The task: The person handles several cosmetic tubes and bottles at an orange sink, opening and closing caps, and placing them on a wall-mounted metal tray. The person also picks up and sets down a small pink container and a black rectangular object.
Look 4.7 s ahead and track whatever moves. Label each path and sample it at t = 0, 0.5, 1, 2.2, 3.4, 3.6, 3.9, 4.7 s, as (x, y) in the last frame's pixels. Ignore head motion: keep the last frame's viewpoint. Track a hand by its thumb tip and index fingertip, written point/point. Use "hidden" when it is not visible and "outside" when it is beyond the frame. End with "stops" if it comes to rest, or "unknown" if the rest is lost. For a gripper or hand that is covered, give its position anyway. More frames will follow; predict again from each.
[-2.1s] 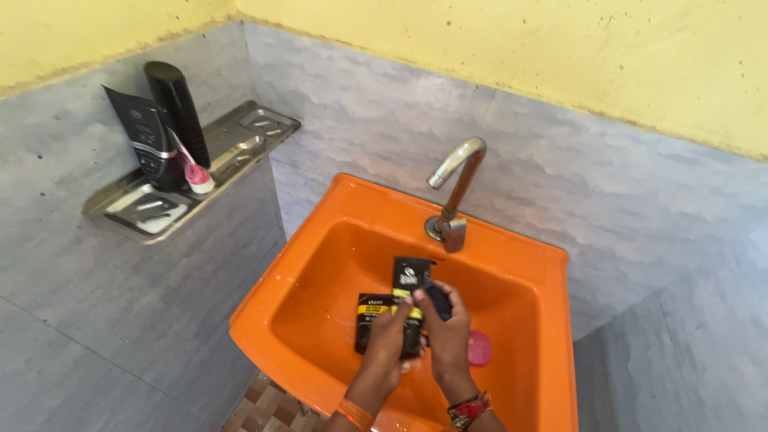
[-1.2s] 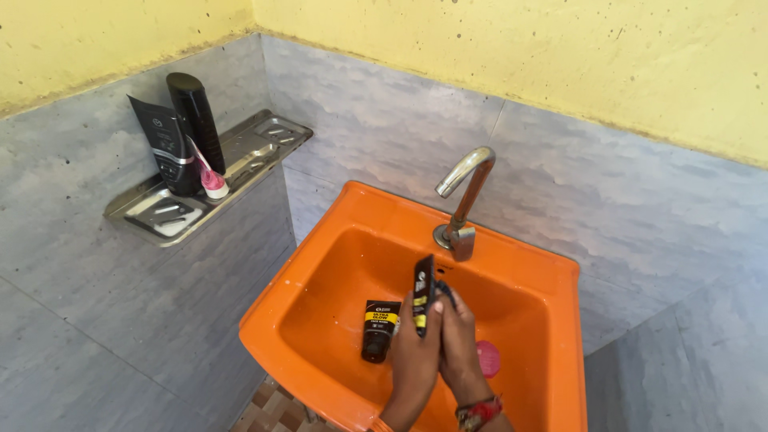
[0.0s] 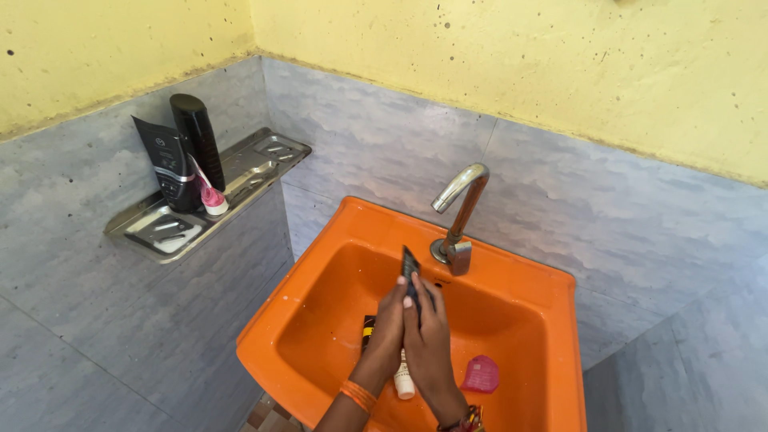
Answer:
large black and yellow Beardo tube: (408, 288) (427, 322) (408, 309) (353, 309) (180, 292) (157, 297) (165, 289) (171, 285)
dark navy cloth: (415, 294) (445, 293) (423, 329) (393, 333) (231, 262) (201, 222) (170, 233) (214, 255)
left hand: (399, 278)/(420, 292) (432, 320)/(440, 328) (407, 306)/(416, 317) (364, 309)/(343, 303) (188, 276)/(164, 272) (164, 278)/(160, 274) (170, 261)/(172, 266) (172, 258)/(171, 263)
right hand: (410, 299)/(412, 276) (441, 286)/(426, 283) (414, 321)/(414, 306) (387, 326)/(376, 323) (223, 249)/(212, 243) (190, 233)/(191, 206) (166, 244)/(162, 228) (197, 248)/(195, 240)

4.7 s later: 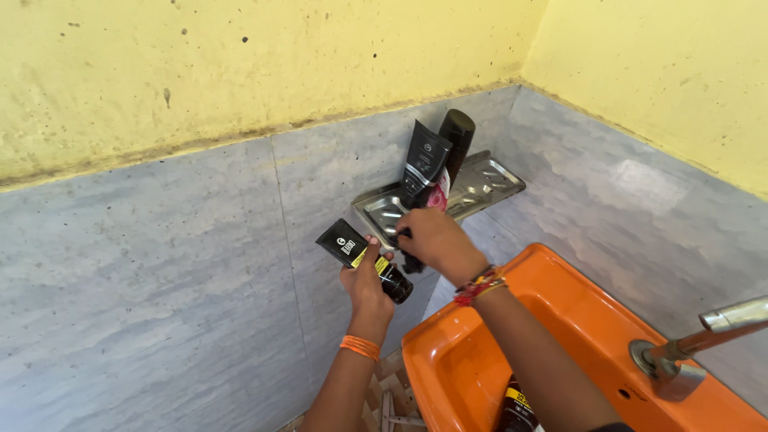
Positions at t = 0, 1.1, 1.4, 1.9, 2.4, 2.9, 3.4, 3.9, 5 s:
large black and yellow Beardo tube: (366, 262) (373, 270) (374, 269) (365, 272) (374, 187) (386, 183) (380, 177) (385, 177) (389, 182)
dark navy cloth: (410, 253) (409, 211) (400, 224) (414, 238) (407, 226) (384, 238) (379, 235) (382, 233) (410, 213)
left hand: (376, 240)/(372, 242) (388, 244)/(382, 248) (388, 244)/(383, 246) (367, 245)/(369, 255) (391, 168)/(375, 171) (399, 162)/(387, 156) (393, 175)/(360, 175) (386, 186)/(369, 183) (377, 194)/(352, 178)
right hand: (401, 241)/(400, 232) (415, 208)/(405, 190) (393, 242)/(395, 212) (403, 254)/(402, 233) (381, 241)/(410, 203) (370, 214)/(395, 202) (368, 207)/(391, 200) (371, 203)/(396, 200) (397, 208)/(417, 206)

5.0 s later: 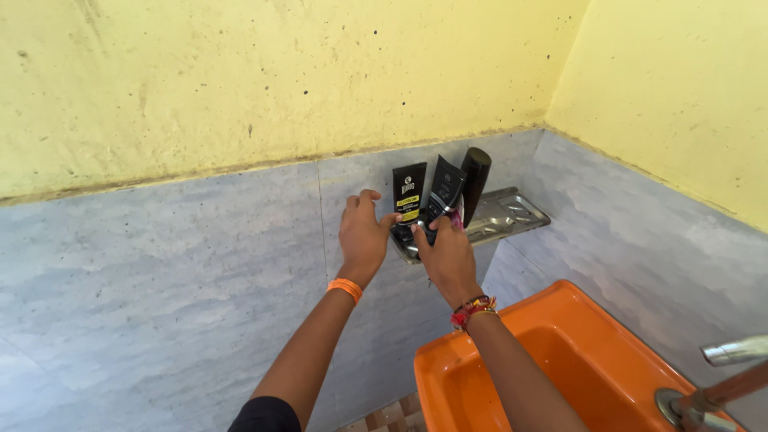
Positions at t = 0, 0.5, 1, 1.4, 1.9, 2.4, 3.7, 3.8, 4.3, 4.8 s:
small black and yellow tube: outside outside outside outside outside outside (608, 423) (621, 428) outside outside
dark navy cloth: (426, 233) (567, 429) outside outside outside outside outside outside outside outside
left hand: (398, 213)/(377, 198) (517, 340)/(504, 342) outside/(513, 418) outside outside (588, 429)/outside (598, 387)/(611, 413) (596, 393)/(619, 418) outside (610, 413)/outside
right hand: (415, 227)/(434, 227) (554, 404)/(558, 413) outside outside outside/(610, 431) (654, 415)/(630, 414) outside outside/(608, 430) outside/(664, 426) outside/(636, 411)

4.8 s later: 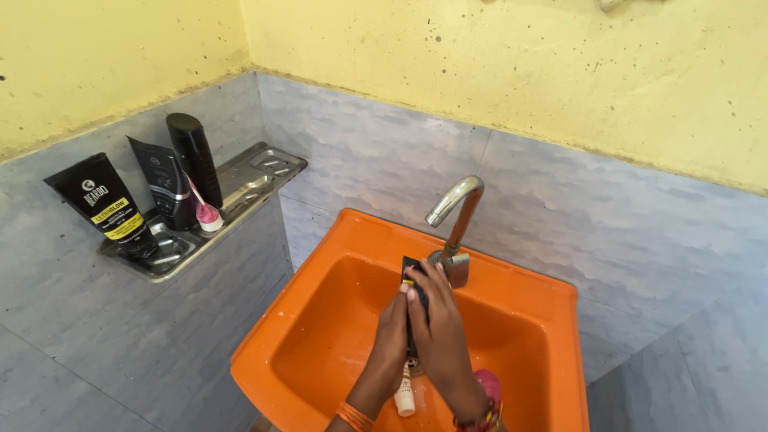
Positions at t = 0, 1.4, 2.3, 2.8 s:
small black and yellow tube: (412, 300) (418, 315) (436, 371) (422, 328)
dark navy cloth: (422, 296) (436, 278) (445, 319) (446, 333)
left hand: (399, 284)/(424, 289) (418, 307)/(433, 329) (433, 346)/(429, 337) (428, 312)/(434, 314)
right hand: (412, 293)/(411, 271) (428, 274)/(423, 267) (434, 310)/(429, 312) (439, 327)/(432, 316)

